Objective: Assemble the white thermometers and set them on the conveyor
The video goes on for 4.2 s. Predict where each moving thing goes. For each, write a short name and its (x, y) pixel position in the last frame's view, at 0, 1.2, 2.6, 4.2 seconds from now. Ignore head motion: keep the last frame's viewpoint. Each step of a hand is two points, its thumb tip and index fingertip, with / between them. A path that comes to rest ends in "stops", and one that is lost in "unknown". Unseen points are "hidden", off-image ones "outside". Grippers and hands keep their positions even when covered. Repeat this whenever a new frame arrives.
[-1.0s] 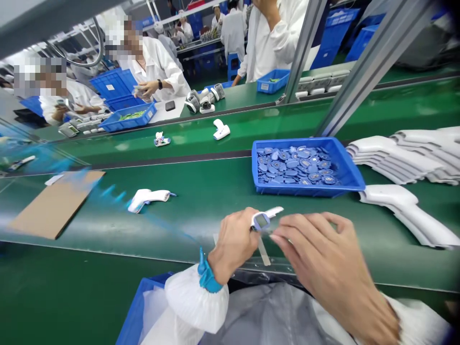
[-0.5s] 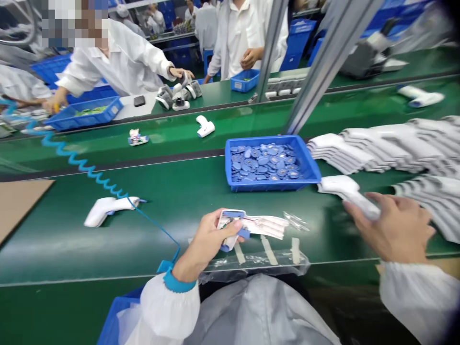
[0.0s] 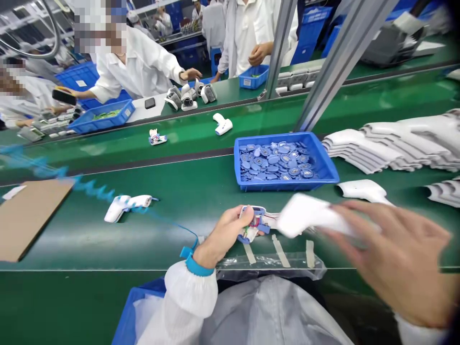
white thermometer body: (259, 221) (249, 230) (224, 193) hidden
small blue oval cap: hidden hidden (253, 157) (306, 198)
left hand: (255, 206)/(263, 217) (253, 230)/(255, 225) (231, 199)/(221, 202) unknown
right hand: (331, 229)/(335, 213) (235, 193)/(251, 220) (256, 160)/(257, 163) (310, 196)/(296, 198)

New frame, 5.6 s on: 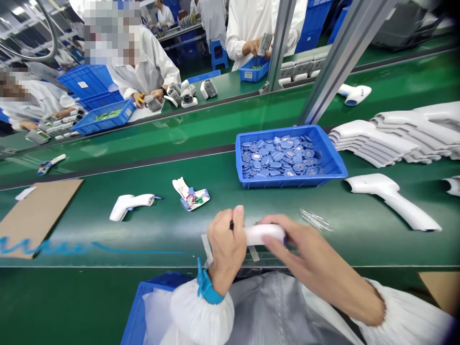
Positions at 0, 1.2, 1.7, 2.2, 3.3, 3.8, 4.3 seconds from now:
white thermometer body: (255, 234) (215, 228) (212, 238) (221, 132) stops
white thermometer body: (191, 196) (191, 196) (191, 196) (188, 193) (267, 208) (270, 214) (265, 219)
white plastic half shell: (390, 195) (390, 195) (390, 195) (390, 195) (390, 195) (361, 208) (328, 222)
left hand: (234, 209)/(238, 231) (223, 226)/(222, 216) (227, 218)/(216, 230) (135, 141)/(135, 150) (266, 216)/(262, 213) (267, 209)/(271, 207) (267, 213)/(273, 214)

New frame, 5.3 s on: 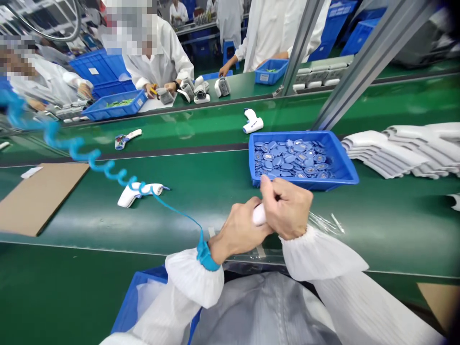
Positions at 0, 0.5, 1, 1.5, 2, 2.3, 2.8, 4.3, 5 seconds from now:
white thermometer body: (260, 214) (239, 204) (221, 196) (258, 192) (268, 195) (269, 189) (273, 190) (271, 213) (247, 202)
small blue oval cap: hidden hidden (268, 157) (286, 190) (290, 191) (292, 191) (283, 185) hidden hidden
left hand: (273, 221)/(267, 214) (238, 216)/(231, 210) (232, 197)/(227, 197) (264, 203)/(258, 199) (272, 202)/(265, 198) (273, 198)/(269, 195) (275, 197)/(272, 191) (252, 194)/(246, 209) (231, 183)/(224, 197)
right hand: (268, 175)/(276, 204) (263, 160)/(262, 168) (273, 148)/(263, 152) (285, 184)/(276, 181) unknown

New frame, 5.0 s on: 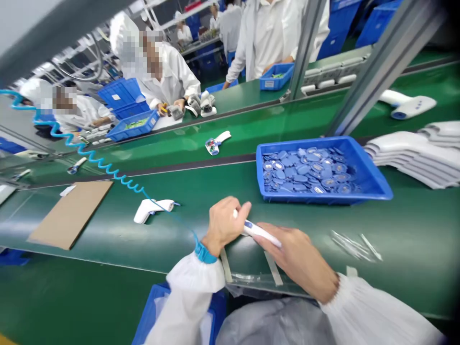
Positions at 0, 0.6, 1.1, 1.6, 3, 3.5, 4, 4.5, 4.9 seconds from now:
white thermometer body: (253, 229) (254, 132) stops
white thermometer body: (216, 143) (245, 152) (274, 162) (306, 233) (301, 239) (289, 241) (264, 245) (268, 245) (263, 236)
white plastic half shell: hidden hidden hidden hidden (420, 214) (298, 244) hidden hidden hidden

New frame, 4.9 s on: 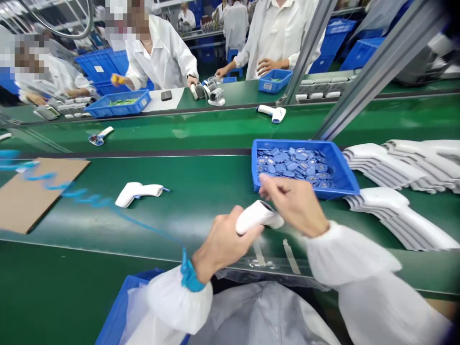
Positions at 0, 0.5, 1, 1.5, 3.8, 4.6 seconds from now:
white thermometer body: (257, 217) (236, 192) (263, 199) (270, 207) (279, 123) (279, 123)
white thermometer body: (101, 136) (101, 136) (101, 136) (101, 136) hidden (288, 230)
small blue oval cap: hidden (270, 162) (274, 196) hidden hidden hidden
left hand: (258, 228)/(247, 224) (233, 203)/(228, 196) (265, 211)/(263, 206) (265, 213)/(262, 212) unknown
right hand: (263, 176)/(264, 194) (271, 163)/(273, 163) (275, 197)/(264, 193) (276, 206)/(267, 202) (267, 223)/(258, 227) (293, 244)/(285, 239)

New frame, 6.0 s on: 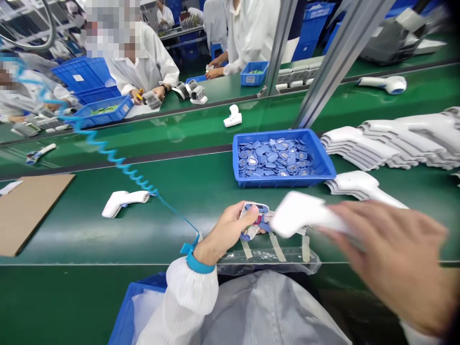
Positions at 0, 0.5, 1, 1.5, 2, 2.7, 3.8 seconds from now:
white thermometer body: (257, 219) (267, 220) (249, 226) (249, 214) (220, 203) (237, 184) (250, 222)
small blue oval cap: hidden hidden hidden hidden hidden (249, 162) (272, 233)
left hand: (261, 206)/(265, 213) (271, 229)/(264, 220) (261, 231)/(260, 223) (266, 224)/(256, 214) (217, 217)/(214, 204) (246, 192)/(235, 196) (232, 193)/(229, 217)

